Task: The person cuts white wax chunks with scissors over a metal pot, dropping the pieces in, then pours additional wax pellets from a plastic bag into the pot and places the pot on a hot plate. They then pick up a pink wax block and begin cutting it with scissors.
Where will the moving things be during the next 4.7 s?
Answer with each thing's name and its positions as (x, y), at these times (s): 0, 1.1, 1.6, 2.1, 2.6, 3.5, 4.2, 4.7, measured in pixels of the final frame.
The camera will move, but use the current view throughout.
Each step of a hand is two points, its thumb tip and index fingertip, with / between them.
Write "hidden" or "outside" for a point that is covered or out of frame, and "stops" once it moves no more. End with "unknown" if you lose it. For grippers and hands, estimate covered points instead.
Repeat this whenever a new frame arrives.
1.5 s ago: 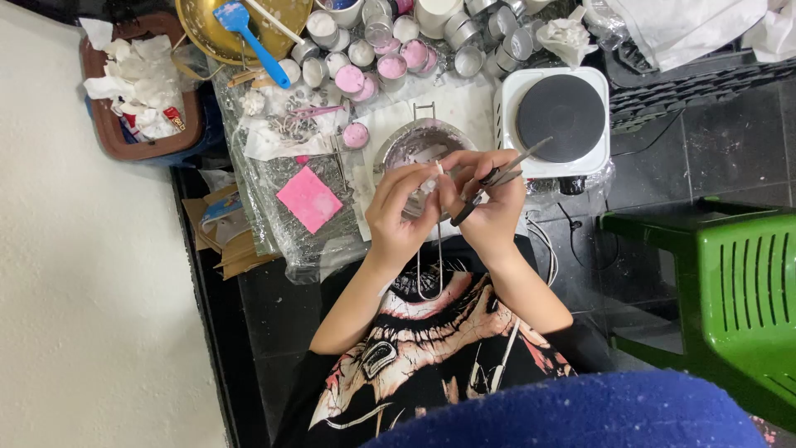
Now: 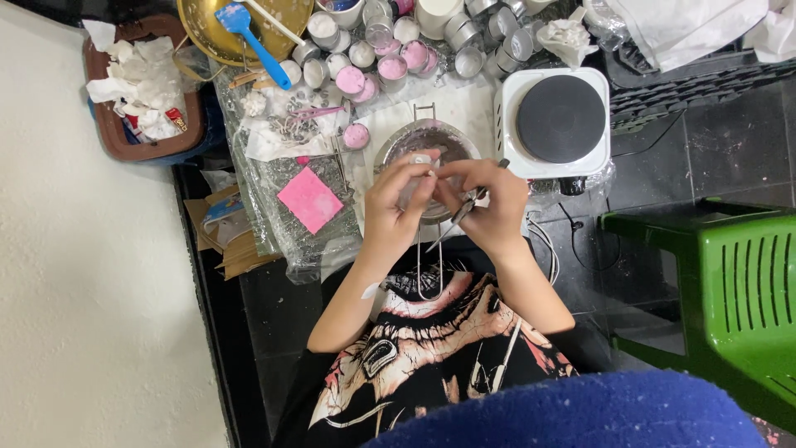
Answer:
black-handled scissors: (465, 209) (504, 154) (497, 153) (489, 157) (484, 188) (474, 193) (492, 178) (494, 159)
white wax piece: (420, 169) (440, 166) (434, 167) (430, 168) (429, 171) (432, 176) (428, 182) (428, 185)
left hand: (434, 180)/(434, 172) (243, 126)/(235, 125) (241, 101)/(238, 97) (424, 186)/(419, 158) (423, 183)/(418, 168) (422, 186)/(424, 175) (415, 183)/(417, 171) (416, 184)/(416, 165)
right hand: (439, 179)/(468, 185) (453, 171)/(485, 159) (449, 173)/(478, 160) (443, 177)/(469, 167) (441, 181)/(478, 174) (441, 184)/(475, 179) (454, 170)/(488, 164) (448, 186)/(477, 171)

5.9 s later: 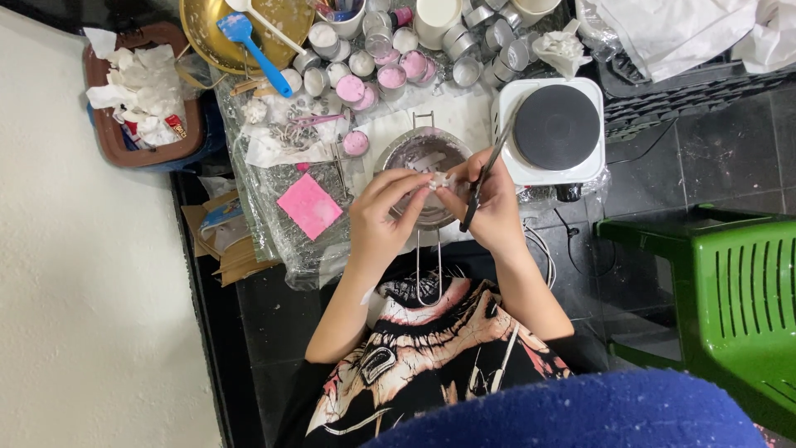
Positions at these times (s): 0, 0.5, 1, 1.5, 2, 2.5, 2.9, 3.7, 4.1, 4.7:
black-handled scissors: (484, 174) (491, 162) (492, 165) (496, 164) (494, 170) (496, 162) (494, 158) (503, 156) (500, 161) (500, 169)
white wax piece: (438, 180) (431, 184) (434, 186) (440, 180) (447, 175) (444, 173) (435, 174) (412, 166) (411, 171) (414, 176)
left hand: (426, 189)/(426, 174) (418, 190)/(412, 172) (422, 196)/(413, 179) (425, 190)/(422, 180) (433, 191)/(427, 175) (431, 188)/(427, 177) (428, 198)/(424, 177) (403, 190)/(394, 172) (406, 192)/(398, 171) (410, 190)/(409, 178)
right hand: (439, 193)/(471, 175) (442, 191)/(469, 173) (440, 198)/(469, 179) (443, 191)/(473, 174) (442, 192)/(474, 176) (449, 185)/(477, 171) (446, 178)/(472, 169) (452, 173)/(476, 163) (440, 185)/(471, 171) (441, 186)/(473, 169)

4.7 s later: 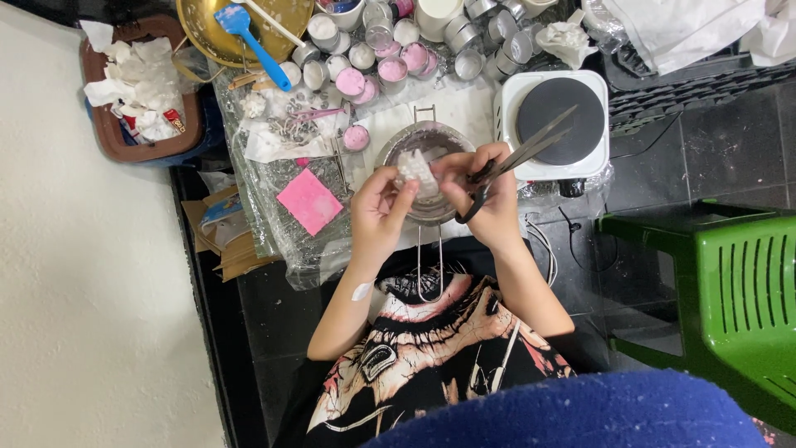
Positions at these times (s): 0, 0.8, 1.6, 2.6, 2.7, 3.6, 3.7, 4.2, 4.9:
black-handled scissors: (504, 167) (481, 201) (473, 176) (450, 219) (450, 219) (450, 224) (455, 223) (471, 224) (448, 228)
white wax piece: (417, 173) (426, 190) (431, 170) (431, 166) (431, 166) (420, 169) (415, 168) hidden hidden
left hand: (413, 187)/(412, 175) (415, 178)/(428, 173) (426, 177)/(427, 158) (417, 169)/(410, 165) (418, 169)/(412, 162) (411, 170)/(410, 164) (408, 169)/(408, 160) (410, 175)/(425, 150) (452, 226)/(438, 177)
right hand: (444, 183)/(477, 166) (445, 187)/(476, 178) (441, 170)/(472, 165) (433, 235)/(449, 235) (434, 237)/(446, 239) (437, 243)/(443, 247) (447, 240)/(447, 242) (463, 231)/(453, 227) (436, 254)/(426, 222)

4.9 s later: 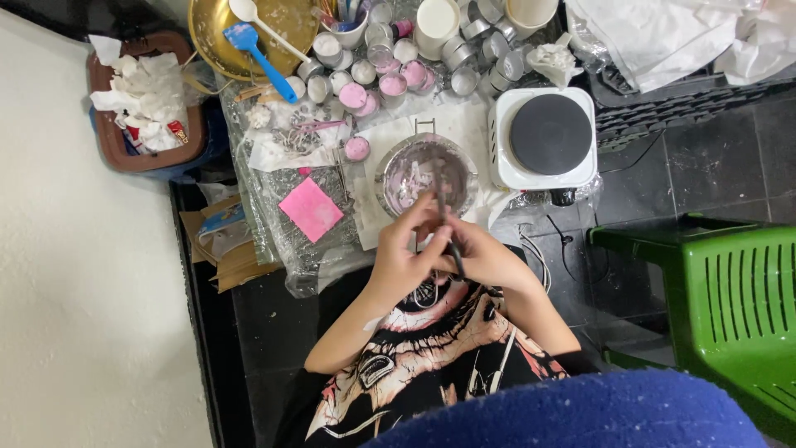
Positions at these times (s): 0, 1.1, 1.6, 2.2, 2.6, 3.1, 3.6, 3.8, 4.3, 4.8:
black-handled scissors: (445, 221) (376, 184) stops
bright pink silicone mold: hidden (316, 209) (313, 219) (422, 192) (429, 183) (427, 186) (420, 186) (416, 179) (419, 171) (421, 172)
left hand: (446, 233)/(432, 186) (336, 214)/(291, 183) (316, 209)/(293, 193) (383, 191)/(385, 174) (397, 197)/(395, 177) (413, 207)/(409, 186) (416, 207)/(408, 171) (416, 201)/(411, 166) (415, 201)/(416, 178) (420, 202)/(418, 177)
right hand: (431, 261)/(421, 230) (482, 186)/(471, 172) (459, 196)/(456, 168) (459, 189)/(451, 168) (450, 191)/(468, 167) (422, 225)/(434, 194) (421, 223)/(429, 197) (419, 217)/(428, 194) (423, 211)/(427, 192) (429, 213)/(428, 202)

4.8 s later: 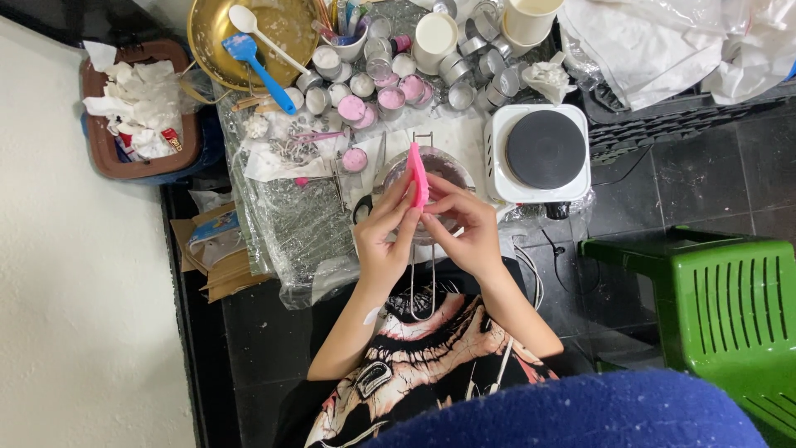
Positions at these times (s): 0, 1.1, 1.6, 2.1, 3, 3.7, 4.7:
right hand: (425, 218)/(424, 207) (422, 216)/(423, 208) (428, 211)/(432, 204) (432, 211)/(438, 191) (436, 201)/(435, 189) (435, 200)/(435, 188) (424, 204)/(431, 197)

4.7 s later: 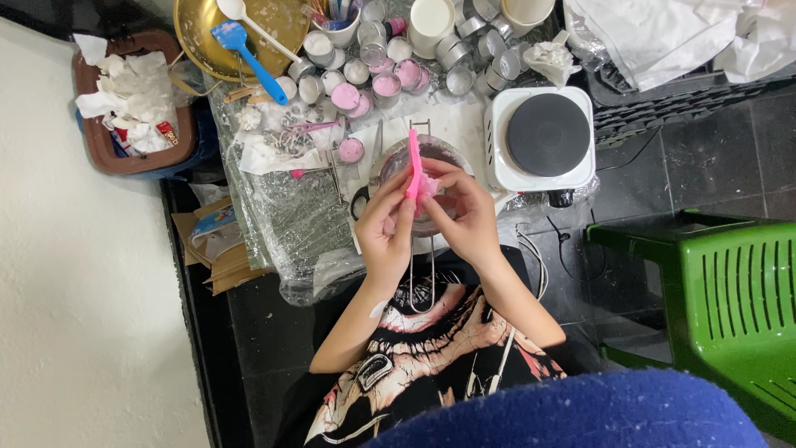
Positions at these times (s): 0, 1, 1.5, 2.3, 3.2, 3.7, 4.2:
bright pink silicone mold: (414, 167) (410, 183) (408, 186) (397, 191) (396, 195) (390, 191) (376, 186)
pale pink wax sheet: (429, 187) (433, 187) (442, 180) (447, 181) (459, 184) (464, 179) (457, 182)
left hand: (412, 199)/(414, 184) (399, 200)/(400, 180) (395, 202)/(397, 185) (373, 202)/(377, 181) (361, 201)/(371, 185) (352, 198)/(359, 184) (341, 195)/(346, 180)
right hand: (424, 196)/(431, 189) (431, 201)/(438, 183) (438, 193)/(441, 177) (459, 187)/(458, 163) (458, 185)/(467, 173) (466, 178)/(473, 155) (481, 169)/(461, 149)

